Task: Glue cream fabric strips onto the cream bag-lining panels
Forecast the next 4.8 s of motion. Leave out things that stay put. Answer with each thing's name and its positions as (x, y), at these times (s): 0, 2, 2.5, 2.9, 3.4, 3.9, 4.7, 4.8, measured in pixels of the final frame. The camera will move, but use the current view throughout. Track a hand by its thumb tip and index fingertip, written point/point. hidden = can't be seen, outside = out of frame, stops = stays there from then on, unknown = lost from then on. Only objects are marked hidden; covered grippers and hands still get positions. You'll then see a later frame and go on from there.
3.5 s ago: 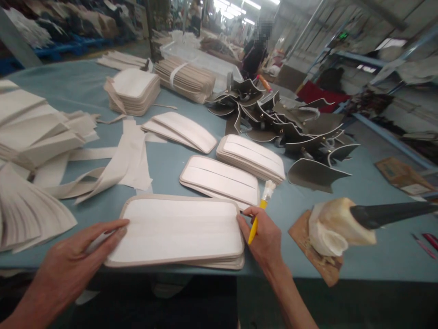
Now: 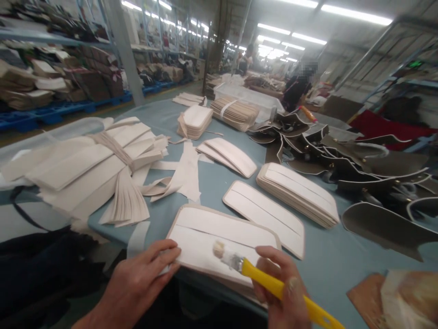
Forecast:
yellow-handled glue brush: (267, 281) (328, 267) (322, 270) (325, 276) (281, 257) (311, 283) (230, 240) (247, 247)
right hand: (290, 273)/(256, 256) (320, 244)/(308, 261) (320, 248)/(308, 264) (331, 257)/(317, 272) (287, 241)/(272, 255) (315, 264)/(297, 274) (226, 224)/(220, 241) (244, 229)/(238, 246)

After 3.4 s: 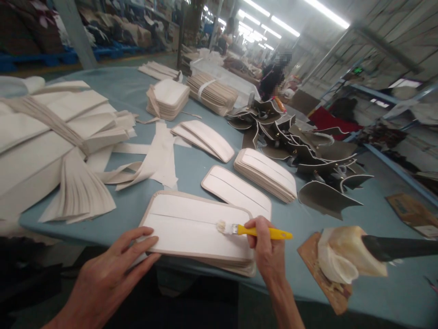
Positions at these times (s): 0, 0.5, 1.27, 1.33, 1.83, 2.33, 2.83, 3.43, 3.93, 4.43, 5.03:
yellow-handled glue brush: (253, 231) (276, 248) (207, 223) (224, 226) (299, 253) (194, 267) (174, 285) (196, 264) (183, 214) (179, 207) (177, 205)
thin cream fabric strip: hidden hidden hidden hidden hidden outside (133, 311) (159, 276) (151, 232) (153, 225) (152, 224)
left hand: (149, 259)/(155, 242) (148, 255)/(152, 243) (144, 254)/(153, 244) (145, 255)/(152, 244) (144, 253)/(148, 243) (66, 232)/(112, 242) (81, 250)/(111, 285) (153, 260)/(155, 269) (140, 244)/(143, 246) (138, 245)/(144, 243) (137, 243)/(144, 242)
right hand: (258, 217)/(245, 230) (280, 232)/(265, 243) (204, 208)/(198, 225) (221, 211)/(215, 227) (300, 236)/(286, 244) (141, 306)/(156, 294) (137, 299)/(150, 301) (177, 263)/(175, 272) (168, 218)/(171, 225) (167, 209)/(169, 213) (167, 209)/(167, 211)

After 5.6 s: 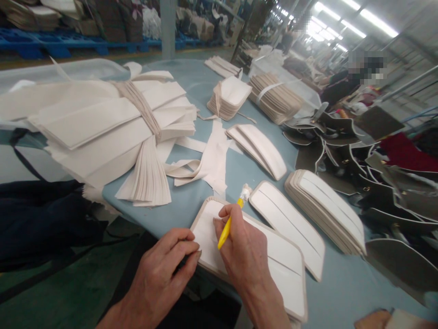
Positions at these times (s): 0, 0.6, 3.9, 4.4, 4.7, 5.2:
yellow-handled glue brush: (233, 218) (232, 215) (331, 268) (336, 274) (363, 296) (338, 286)
thin cream fabric strip: (207, 233) (204, 220) (227, 230) (226, 228) (232, 230) (233, 232)
left hand: (192, 249)/(199, 251) (194, 220)/(198, 218) unknown
right hand: (222, 221)/(221, 219) (221, 220)/(220, 216) (310, 260)/(312, 267) (316, 267)/(315, 271) (334, 281)/(332, 279) (314, 280)/(314, 278)

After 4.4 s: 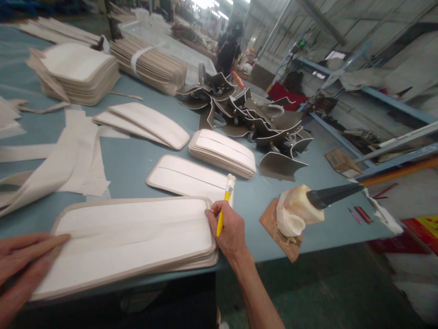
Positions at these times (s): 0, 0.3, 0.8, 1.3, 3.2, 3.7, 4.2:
yellow-handled glue brush: (224, 206) (234, 210) (221, 215) (146, 218) (237, 241) (239, 202) (240, 199)
cream lining panel with centre slit: (190, 178) (190, 178) (190, 178) (190, 178) (190, 178) (196, 182) (203, 176)
thin cream fabric strip: (137, 228) (140, 227) (148, 227) stops
right hand: (210, 210)/(212, 213) (216, 213)/(216, 212) (206, 222)/(206, 220) (129, 235)/(126, 226) (223, 242)/(222, 237) (228, 210)/(230, 200) (231, 201)/(230, 199)

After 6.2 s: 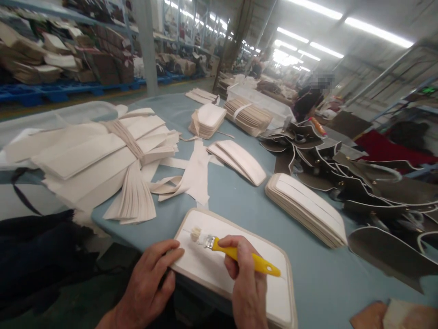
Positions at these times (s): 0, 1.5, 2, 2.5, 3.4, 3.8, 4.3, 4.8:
yellow-handled glue brush: (235, 253) (332, 305) (244, 261) (198, 238) (277, 255) (338, 290) (218, 241) (276, 270)
right hand: (243, 236)/(220, 249) (325, 283)/(311, 298) (240, 243)/(233, 265) (197, 222)/(187, 240) (285, 235)/(270, 253) (345, 268)/(329, 285) (215, 233)/(208, 242) (273, 260)/(267, 277)

